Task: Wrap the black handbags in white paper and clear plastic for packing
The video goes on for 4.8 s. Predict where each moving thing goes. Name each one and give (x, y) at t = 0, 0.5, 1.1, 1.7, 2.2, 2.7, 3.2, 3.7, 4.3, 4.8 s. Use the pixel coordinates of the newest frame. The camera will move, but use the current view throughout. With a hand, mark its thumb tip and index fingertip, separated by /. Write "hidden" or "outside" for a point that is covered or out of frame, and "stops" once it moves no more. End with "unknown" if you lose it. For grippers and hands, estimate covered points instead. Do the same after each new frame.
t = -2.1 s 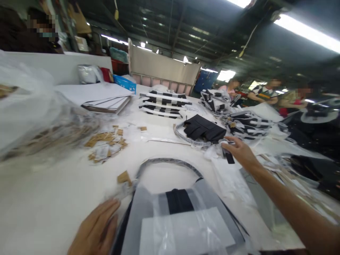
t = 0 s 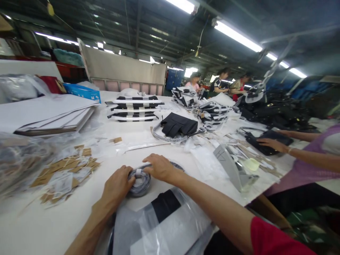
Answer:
small white paper strip: hidden hidden hidden hidden hidden (193, 137) (198, 142) (211, 141) (183, 146) (134, 192)
right hand: (145, 168)/(144, 162) (217, 168)/(218, 168) (238, 158)/(237, 160) (221, 147)/(220, 150) (176, 142)/(181, 137) (193, 142)/(194, 142) (202, 149)/(203, 149) (213, 147)/(211, 144) (189, 150)/(190, 151) (152, 194)/(148, 203)

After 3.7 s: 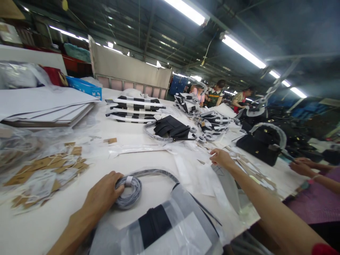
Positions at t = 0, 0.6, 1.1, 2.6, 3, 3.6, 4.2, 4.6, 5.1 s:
coiled strap in clear plastic: (127, 192) (129, 191) (129, 192) (129, 199) (130, 201) (131, 193) (132, 198) (130, 198) (129, 202)
small white paper strip: (210, 153) (181, 158) (120, 206) (127, 184) (128, 185) (131, 180) (131, 184) (127, 184) (125, 183)
left hand: (120, 184)/(123, 180) (118, 186)/(122, 181) (118, 186)/(122, 181) (124, 185)/(125, 183) (121, 192)/(125, 185) (117, 189)/(127, 179) (124, 187)/(128, 181) (122, 186)/(124, 182) (122, 184)/(121, 186)
right hand: (212, 159)/(210, 156) (187, 163)/(189, 165) (141, 212)/(135, 224) (133, 187)/(128, 193) (132, 183)/(129, 183) (121, 177)/(127, 178) (124, 175)/(123, 174) (123, 177)/(124, 179) (126, 187)/(124, 187)

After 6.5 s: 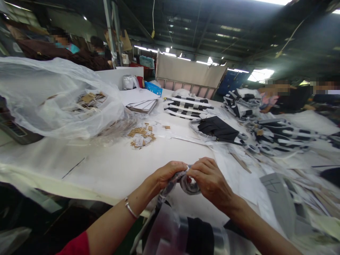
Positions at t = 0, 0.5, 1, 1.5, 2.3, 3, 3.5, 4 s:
black handbag wrapped in white paper and plastic: (194, 235) (194, 227) (193, 222) (200, 229) (206, 229) (205, 229) (197, 232) (192, 224)
coiled strap in clear plastic: (190, 181) (188, 176) (184, 176) (188, 169) (186, 167) (186, 167) (189, 171) (185, 174)
small white paper strip: (188, 169) (185, 166) stops
left hand: (190, 170)/(188, 172) (187, 164)/(185, 166) (183, 166)/(183, 168) (187, 167)/(187, 164) (191, 164)/(185, 162) (190, 164)/(186, 163) (187, 165)/(186, 164) (186, 165)/(186, 164)
right hand: (193, 174)/(188, 178) (186, 161)/(184, 164) (185, 161)/(182, 162) (298, 191)/(296, 189) (325, 224)/(318, 224) (334, 246)/(334, 252) (225, 185)/(222, 191) (188, 166)/(188, 169)

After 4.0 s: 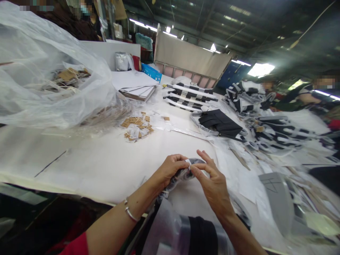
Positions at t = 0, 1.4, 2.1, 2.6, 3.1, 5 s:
black handbag wrapped in white paper and plastic: (195, 234) (199, 235) (197, 188) (196, 191) (193, 188) (203, 200)
coiled strap in clear plastic: (186, 172) (188, 173) (190, 148) stops
left hand: (190, 166)/(190, 164) (190, 172)/(183, 148) (171, 168)/(169, 150) (173, 176)/(173, 161) (179, 146)/(173, 147) (165, 153)/(164, 156)
right hand: (192, 167)/(192, 170) (191, 171)/(188, 167) (205, 144)/(203, 132) (225, 204)/(219, 186) unknown

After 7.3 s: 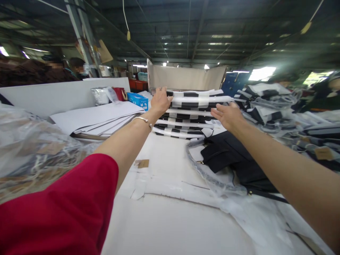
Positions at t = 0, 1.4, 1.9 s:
black handbag with plastic-covered handle: (236, 159) (245, 160) (252, 160)
left hand: (172, 99)/(167, 89) outside outside/(155, 226)
right hand: (215, 107)/(225, 99) (285, 159)/(279, 169) (269, 163)/(273, 166)

